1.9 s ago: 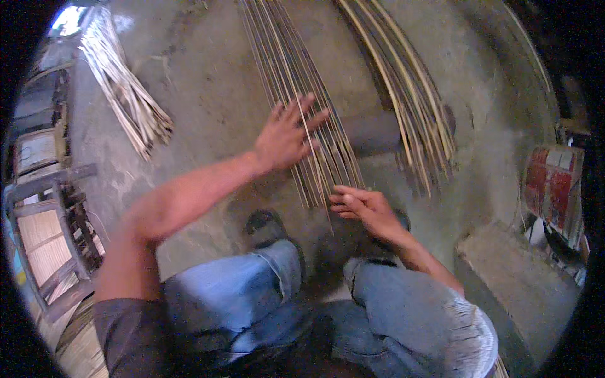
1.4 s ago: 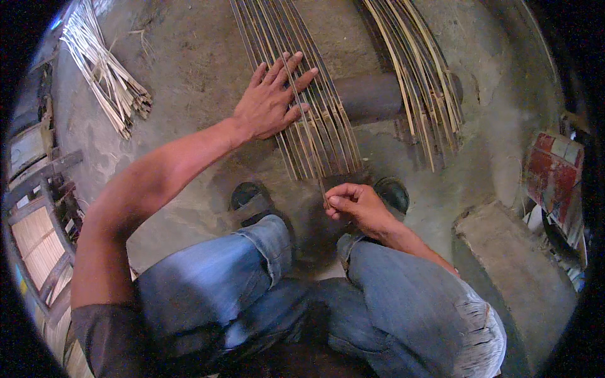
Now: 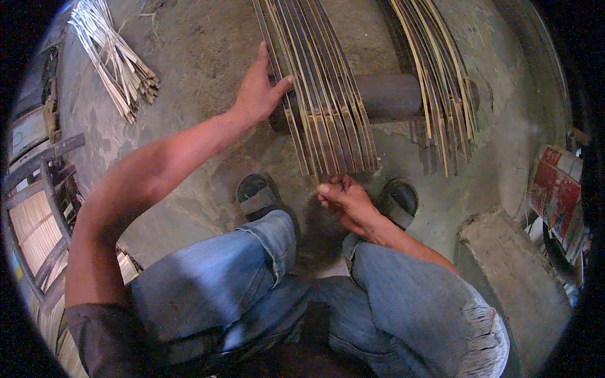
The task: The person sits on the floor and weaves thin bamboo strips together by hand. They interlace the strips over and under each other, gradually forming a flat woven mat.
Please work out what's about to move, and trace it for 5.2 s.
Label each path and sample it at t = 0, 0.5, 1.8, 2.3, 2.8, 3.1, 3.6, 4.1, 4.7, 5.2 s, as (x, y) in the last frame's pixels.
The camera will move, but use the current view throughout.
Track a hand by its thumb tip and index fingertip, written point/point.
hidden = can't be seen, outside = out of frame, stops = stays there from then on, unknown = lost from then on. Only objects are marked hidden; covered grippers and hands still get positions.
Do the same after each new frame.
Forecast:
thin bamboo strip: hidden hidden (377, 20) outside hidden outside (346, 46) (344, 64) (343, 72) hidden
left hand: (288, 76)/(261, 41) (285, 79)/(260, 44) (312, 121)/(324, 81) (314, 121)/(324, 83) unknown
right hand: (321, 186)/(323, 182) (321, 178)/(322, 177) (408, 142)/(393, 131) (437, 147)/(425, 104) (442, 100)/(429, 36) (389, 132)/(388, 112) (378, 171)/(381, 154) (370, 186)/(371, 173) (354, 179)/(358, 165) (354, 176)/(353, 171)

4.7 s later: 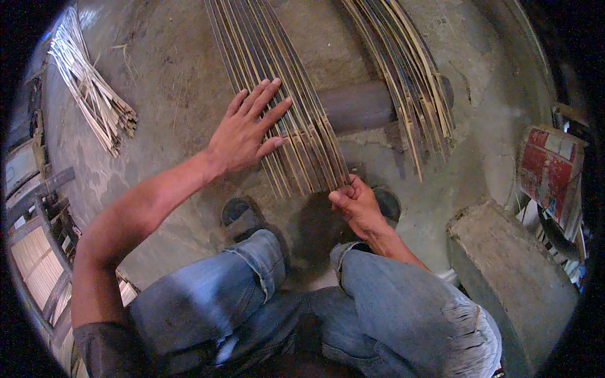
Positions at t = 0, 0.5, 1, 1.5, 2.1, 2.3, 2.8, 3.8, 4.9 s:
thin bamboo strip: hidden hidden hidden hidden (371, 67) (330, 56) outside (274, 103) hidden
left hand: (282, 140)/(289, 98) (283, 139)/(290, 98) (282, 140)/(292, 101) (285, 140)/(294, 102) (281, 143)/(289, 103) (278, 141)/(289, 104) (282, 141)/(293, 106) (270, 119)/(259, 78) (259, 118)/(254, 80)
right hand: (331, 193)/(335, 179) (331, 190)/(330, 185) (330, 189)/(328, 186) (332, 188)/(330, 181) (397, 160)/(390, 166) (375, 166)/(369, 169) (337, 146)/(335, 125) (313, 214)/(310, 203) (357, 184)/(356, 177)

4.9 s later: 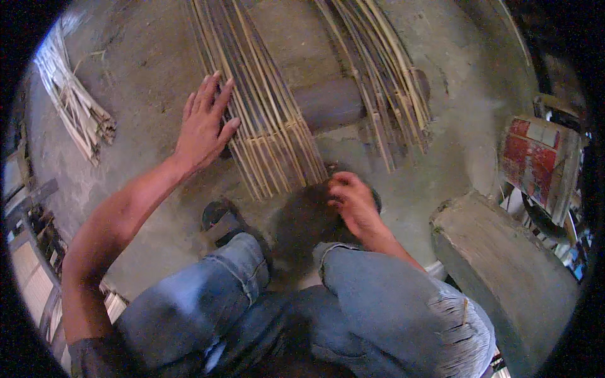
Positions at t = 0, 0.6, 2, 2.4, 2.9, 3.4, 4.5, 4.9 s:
thin bamboo strip: hidden outside (249, 101) (224, 114) (221, 105) hidden hidden hidden
thin bamboo strip: hidden outside (270, 90) stops
left hand: (236, 119)/(231, 80) (245, 125)/(235, 85) (227, 92)/(209, 71) (213, 91)/(203, 73) (213, 93)/(207, 74) (230, 94)/(220, 73) (235, 95)/(222, 76) (237, 96)/(221, 78)
right hand: (337, 182)/(336, 175) (352, 133)/(333, 124) (285, 205)/(280, 188) (267, 215)/(268, 211) (264, 201)/(268, 193) (279, 198)/(281, 194) (269, 201)/(272, 197) (275, 193)/(275, 194)

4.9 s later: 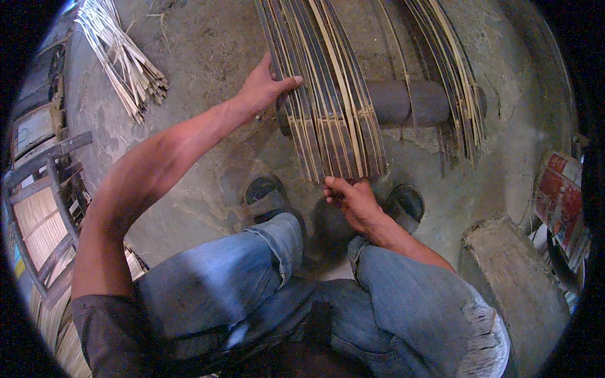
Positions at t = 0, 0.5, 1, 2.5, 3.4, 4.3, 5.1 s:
thin bamboo strip: (401, 52) (394, 36) outside (289, 91) (286, 87) hidden hidden
thin bamboo strip: hidden hidden (421, 56) (421, 56) (421, 56) outside (317, 86)
left hand: (305, 78)/(287, 57) (284, 81)/(262, 42) (337, 124)/(354, 86) (285, 71)/(270, 54) (285, 69)/(269, 50) (321, 110)/(328, 70) (312, 90)/(314, 50)
right hand: (327, 179)/(325, 181) (420, 136)/(412, 126) (410, 140)/(402, 102) (314, 196)/(316, 192) (311, 188)/(313, 182) (386, 136)/(388, 113) (338, 199)/(337, 181)

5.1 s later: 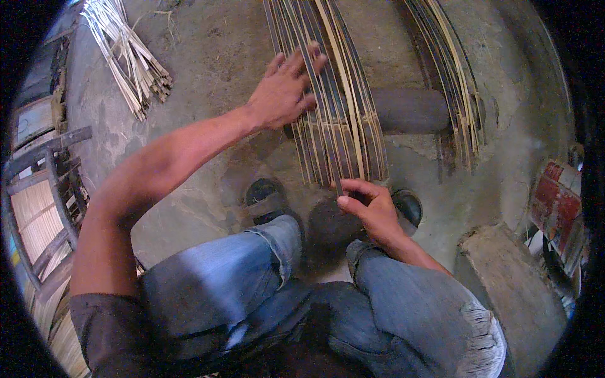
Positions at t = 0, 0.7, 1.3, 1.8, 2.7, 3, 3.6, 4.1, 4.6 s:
thin bamboo strip: (319, 90) (289, 92) (290, 90) (292, 91) hidden hidden hidden hidden hidden
thin bamboo strip: hidden hidden hidden hidden (399, 37) outside (381, 67) (387, 82) (387, 82)
left hand: (313, 94)/(316, 54) (285, 70)/(267, 43) (289, 72)/(268, 41) (292, 72)/(269, 43) (322, 123)/(340, 85) unknown
right hand: (337, 201)/(336, 184) (313, 191)/(315, 190) (312, 186)/(314, 181) (315, 183)/(314, 187) (435, 180)/(427, 178) (422, 149)/(417, 121) (377, 180)/(383, 165) (355, 182)/(356, 183) (359, 180)/(360, 181)

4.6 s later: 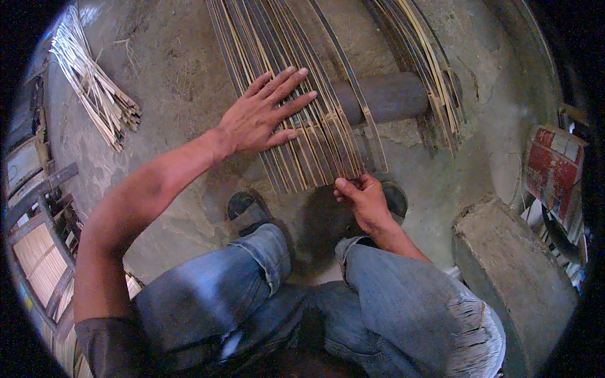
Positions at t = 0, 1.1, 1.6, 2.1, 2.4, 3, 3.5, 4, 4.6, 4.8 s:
thin bamboo strip: (351, 76) (326, 81) (334, 80) (342, 83) (342, 83) (342, 83) (342, 83) (342, 83) (347, 84) (336, 77)
right hand: (336, 180)/(339, 179) (360, 179)/(361, 172) (365, 173)/(368, 166) (360, 181)/(360, 173) (360, 177)/(361, 173) (353, 175)/(350, 174) (347, 178)/(350, 168) (343, 178)/(356, 160) (358, 176)/(360, 164) (395, 166)/(395, 158)

